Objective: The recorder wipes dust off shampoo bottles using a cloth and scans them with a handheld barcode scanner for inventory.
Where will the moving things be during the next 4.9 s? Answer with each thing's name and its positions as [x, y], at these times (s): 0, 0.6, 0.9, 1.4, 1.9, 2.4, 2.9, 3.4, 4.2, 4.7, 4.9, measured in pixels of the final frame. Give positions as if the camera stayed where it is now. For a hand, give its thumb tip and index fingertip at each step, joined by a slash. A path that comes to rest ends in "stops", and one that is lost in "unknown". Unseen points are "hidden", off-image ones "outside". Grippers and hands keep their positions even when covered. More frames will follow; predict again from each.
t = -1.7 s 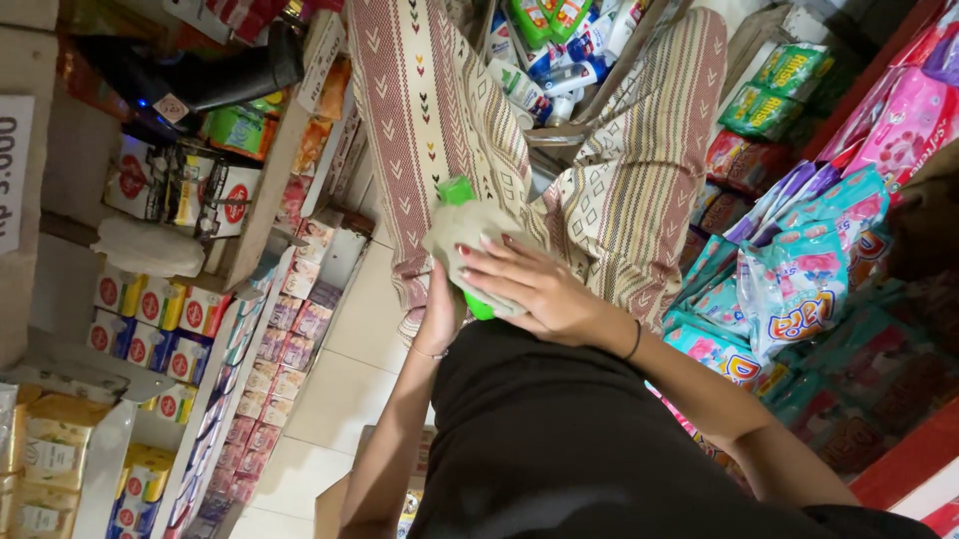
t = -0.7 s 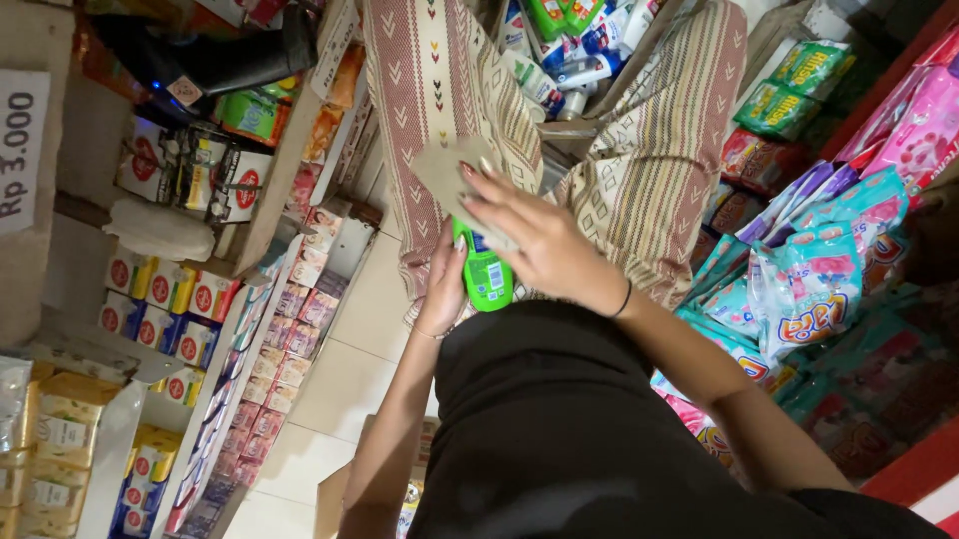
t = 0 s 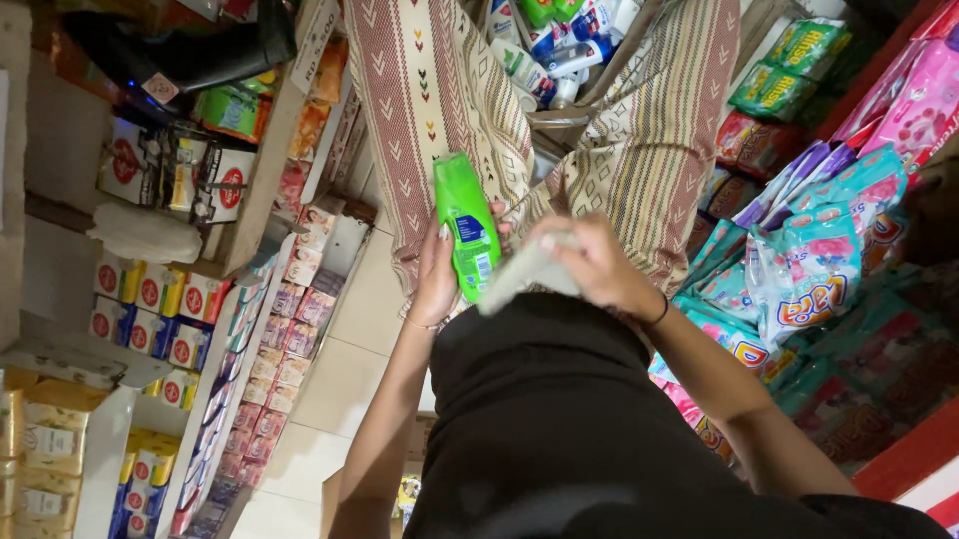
green shampoo bottle: [468, 228] [471, 234] [469, 228] [473, 237] [474, 235] [402, 121] [406, 128] [402, 130] [433, 129] [437, 131] [430, 128]
beige cloth: [527, 273] [475, 233] [496, 279] [510, 124] [489, 159] [477, 235] [478, 229] [501, 233] [536, 105] [464, 196] [460, 185]
left hand: [446, 229]/[466, 194] [451, 230]/[461, 203] [450, 229]/[471, 194] [450, 233]/[472, 203] [466, 232]/[470, 197] [392, 115]/[428, 95] [398, 128]/[420, 98] [397, 133]/[417, 101] [417, 132]/[456, 105] [412, 136]/[431, 95] [410, 137]/[424, 93]
right hand: [539, 248]/[522, 251] [505, 283]/[484, 253] [533, 315]/[515, 295] [552, 149]/[518, 135] [521, 158]/[493, 149] [456, 259]/[467, 210] [442, 227]/[466, 203] [477, 237]/[500, 221] [565, 137]/[566, 100] [475, 258]/[450, 233] [473, 241]/[449, 209]

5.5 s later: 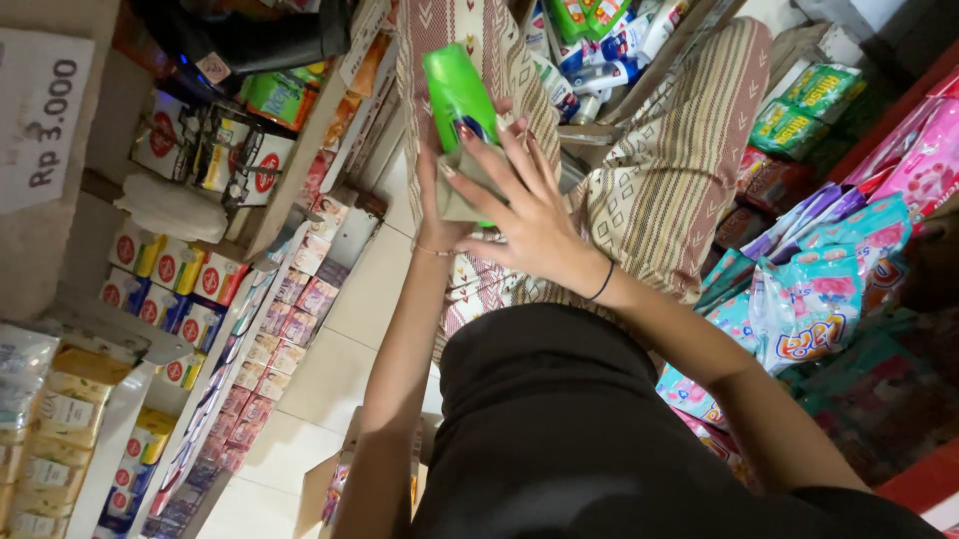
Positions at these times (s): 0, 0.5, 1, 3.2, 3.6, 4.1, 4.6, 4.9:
green shampoo bottle: [466, 130] [458, 110] [459, 126] [376, 165] [455, 137] [481, 153] [497, 140] [487, 127]
beige cloth: [474, 183] [479, 117] [449, 109] [213, 14] stops
dark red checked cloth: hidden hidden hidden hidden [460, 206] [444, 120] [460, 72] [471, 141]
left hand: [416, 138]/[487, 98] [438, 123]/[445, 88] [445, 138]/[461, 107] [346, 166]/[370, 138] [411, 152]/[428, 111] [417, 158]/[462, 118] [438, 147]/[489, 118] [413, 156]/[472, 117]
right hand: [457, 239]/[454, 175] [487, 123]/[449, 84] [453, 123]/[431, 86] unknown

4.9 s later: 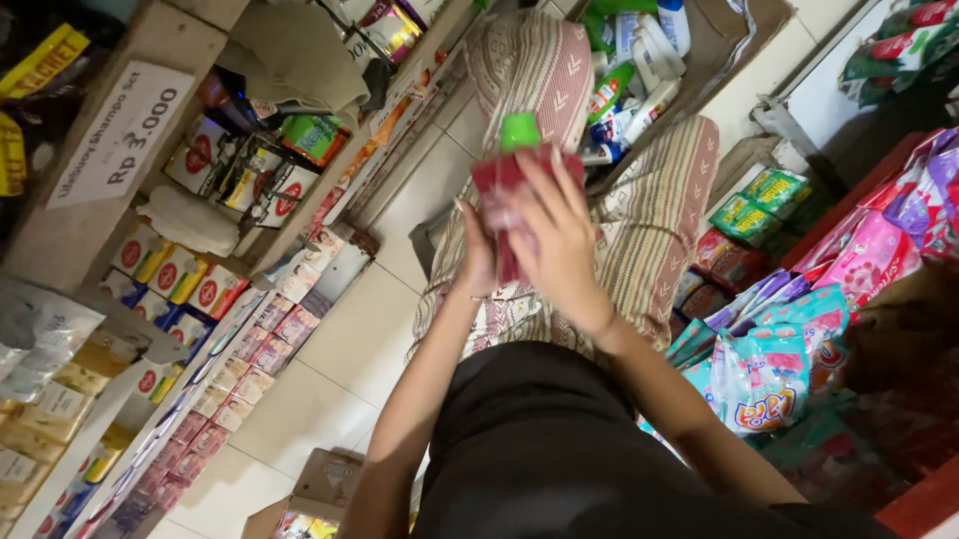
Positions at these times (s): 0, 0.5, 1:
green shampoo bottle: [524, 187] [510, 192] [497, 174]
dark red checked cloth: [521, 198] [497, 140] [508, 226]
left hand: [457, 204]/[510, 176] [473, 193]/[504, 186] [480, 203]/[508, 183]
right hand: [517, 222]/[504, 192] [493, 165]/[482, 131] [497, 251]/[489, 225]

